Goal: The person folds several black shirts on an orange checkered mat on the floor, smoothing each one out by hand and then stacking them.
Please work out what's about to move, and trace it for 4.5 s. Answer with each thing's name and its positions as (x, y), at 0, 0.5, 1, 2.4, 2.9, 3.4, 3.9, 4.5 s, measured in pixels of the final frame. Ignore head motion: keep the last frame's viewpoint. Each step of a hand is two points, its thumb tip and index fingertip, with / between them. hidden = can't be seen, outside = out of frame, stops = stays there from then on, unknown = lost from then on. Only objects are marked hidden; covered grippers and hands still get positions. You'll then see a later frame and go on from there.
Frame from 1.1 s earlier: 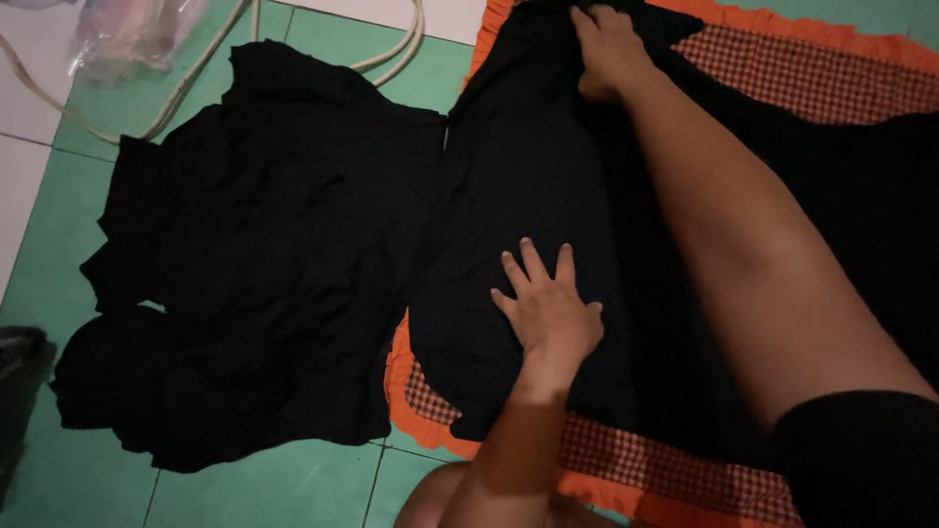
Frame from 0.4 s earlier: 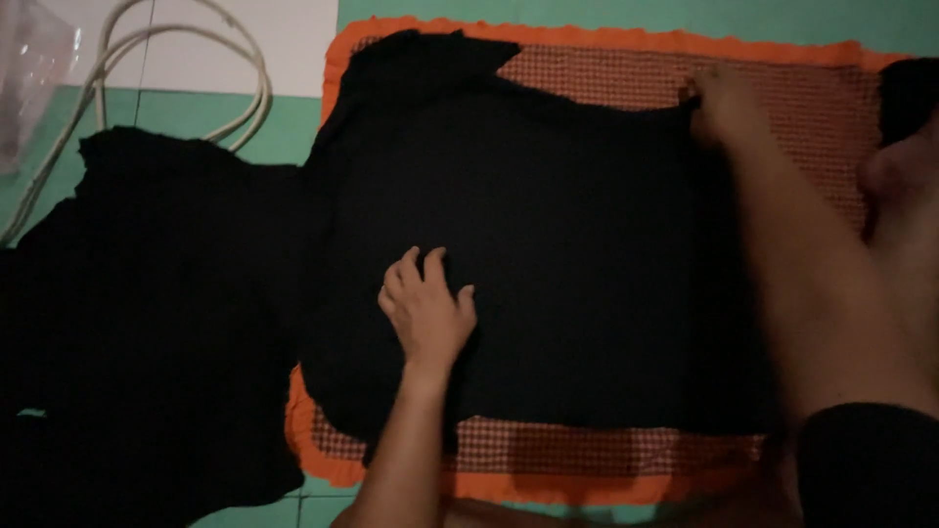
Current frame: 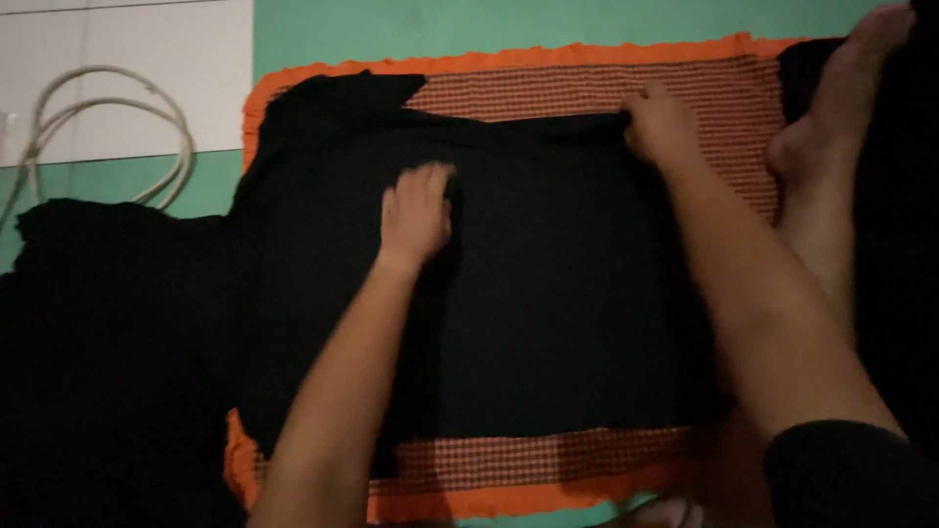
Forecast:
black T-shirt: (484, 271) (475, 272) (480, 266) (471, 257) (477, 263) stops
left hand: (444, 206)/(450, 169) (396, 124)/(401, 111) (382, 116)/(378, 103) (421, 139)/(396, 99) (494, 285)/(471, 227) (433, 334)/(393, 277) (303, 332)/(270, 307) (227, 343)/(215, 330)
right hand: (634, 127)/(624, 107) (654, 126)/(654, 109) (700, 87)/(692, 79) (626, 130)/(635, 91) (597, 248)/(629, 173) (593, 361)/(617, 265) (575, 416)/(593, 315) (566, 372)/(560, 313)

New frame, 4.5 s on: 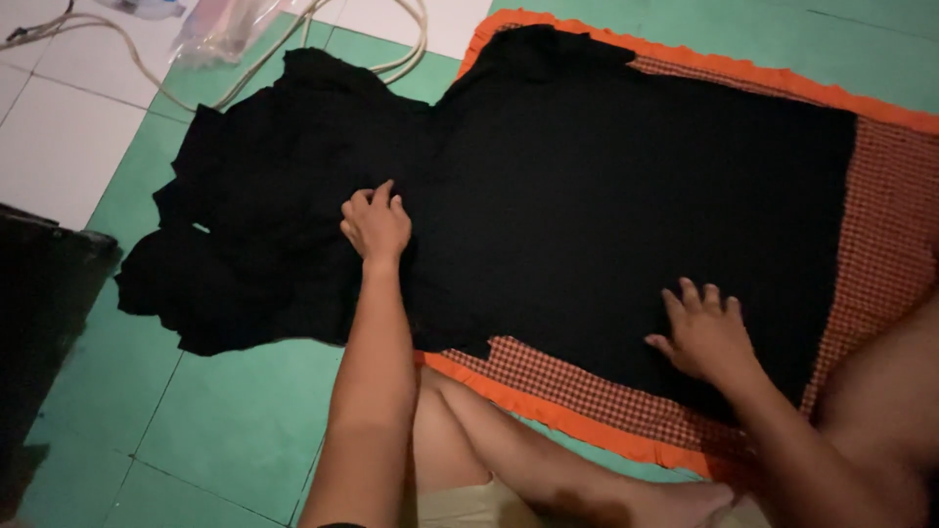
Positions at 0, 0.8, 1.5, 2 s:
left hand: (395, 200)/(389, 187) (356, 194)/(358, 170) (415, 181)/(408, 159) (400, 247)/(378, 259)
right hand: (654, 342)/(669, 293) (554, 320)/(557, 272) (555, 320)/(559, 273) (477, 324)/(478, 301)

